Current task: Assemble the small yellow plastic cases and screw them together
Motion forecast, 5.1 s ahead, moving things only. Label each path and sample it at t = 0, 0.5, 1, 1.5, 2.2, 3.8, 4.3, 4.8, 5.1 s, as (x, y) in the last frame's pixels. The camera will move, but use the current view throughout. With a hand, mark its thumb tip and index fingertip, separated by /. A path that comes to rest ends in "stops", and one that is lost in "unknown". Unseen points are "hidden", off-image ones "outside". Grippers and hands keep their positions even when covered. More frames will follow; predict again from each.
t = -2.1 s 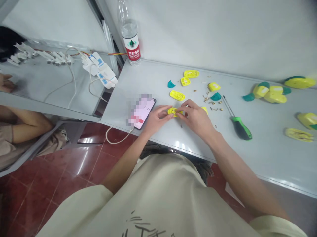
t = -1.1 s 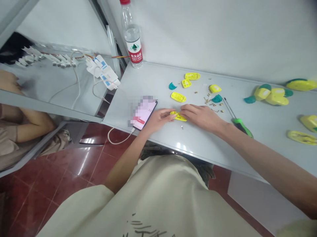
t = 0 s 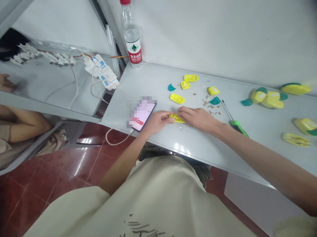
green and black screwdriver: (234, 123) (234, 123) (234, 123) (234, 123) (234, 123) (237, 130) (213, 139) stops
left hand: (175, 118)/(175, 114) (176, 122)/(175, 114) (175, 121)/(175, 114) (177, 123)/(176, 114) (177, 123)/(176, 115) (175, 127)/(173, 123) (177, 131)/(176, 128) stops
right hand: (184, 117)/(178, 116) (177, 116)/(177, 118) (176, 115)/(178, 117) (178, 114)/(176, 117) (177, 116)/(177, 117) (234, 135)/(232, 131) (215, 143)/(209, 138) (218, 143)/(212, 140) (217, 145)/(211, 136)

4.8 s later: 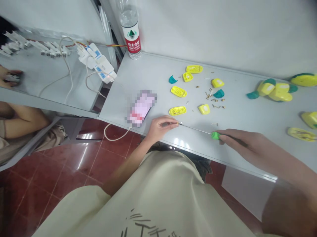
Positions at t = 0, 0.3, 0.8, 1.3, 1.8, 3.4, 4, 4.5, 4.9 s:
green and black screwdriver: (216, 136) (218, 135) (212, 123) (191, 118) (190, 118) (213, 137) (215, 135) (211, 132) (193, 120)
right hand: (222, 138)/(214, 135) (220, 140)/(214, 131) (200, 128)/(204, 130) (178, 124)/(183, 126) (177, 125)/(182, 125) (217, 140)/(214, 140) (221, 141)/(214, 136) (203, 136)/(207, 136) (180, 126)/(185, 127)

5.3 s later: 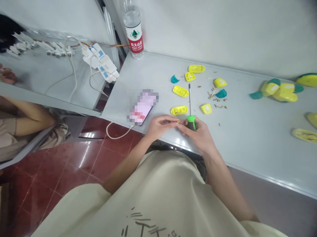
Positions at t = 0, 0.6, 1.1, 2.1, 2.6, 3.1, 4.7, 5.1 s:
green and black screwdriver: (191, 118) (190, 118) (189, 117) (212, 135) (213, 134) (213, 135) (235, 130) (240, 119)
right hand: (177, 124)/(183, 125) (174, 126)/(182, 125) (174, 127)/(181, 125) (215, 141)/(207, 134) (216, 141)/(210, 134) (216, 141)/(214, 135) (237, 133)/(233, 128) (226, 116)/(229, 112)

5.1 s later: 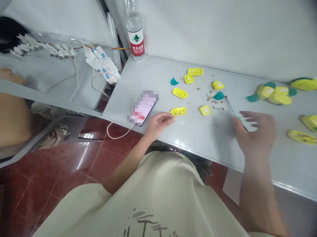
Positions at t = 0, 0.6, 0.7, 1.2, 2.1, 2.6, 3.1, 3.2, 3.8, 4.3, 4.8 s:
small brass terminal with screw: (175, 118) (180, 119) (183, 117) (195, 114) (188, 109) (187, 114) (187, 111) stops
left hand: (175, 121)/(173, 117) (177, 122)/(175, 116) (177, 120)/(174, 110) (176, 111)/(181, 103) (180, 117)/(184, 103) (185, 121)/(186, 106) (183, 120)/(186, 106) stops
right hand: (223, 117)/(226, 113) (182, 122)/(179, 117) (185, 120)/(181, 115) (200, 117)/(194, 115) (188, 110)/(189, 108) (188, 114)/(188, 113) (188, 112)/(187, 110) stops

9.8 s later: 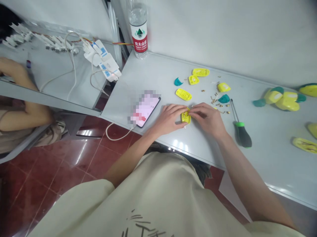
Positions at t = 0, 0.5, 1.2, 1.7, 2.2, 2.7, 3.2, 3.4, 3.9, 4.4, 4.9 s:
yellow plastic case half: (186, 117) (186, 117) (186, 117) (186, 118) (186, 118) (181, 117) (180, 117) (179, 118) (179, 117) (179, 117) (178, 114)
left hand: (186, 123)/(190, 110) (187, 123)/(189, 110) (187, 123)/(190, 110) (187, 124)/(190, 111) (188, 125)/(189, 112) (178, 121)/(180, 113) (180, 120)/(181, 114) (180, 120)/(181, 114) (181, 119)/(182, 113) (182, 119)/(183, 113) (177, 113)/(181, 109)
right hand: (191, 113)/(188, 113) (192, 114)/(188, 115) (192, 113)/(190, 112) (190, 114)/(190, 112) (188, 115)/(188, 111) (184, 114)/(186, 111) (184, 120)/(184, 113) (183, 121)/(183, 113) (183, 120)/(183, 112) (184, 119)/(182, 110) (202, 117)/(199, 111)

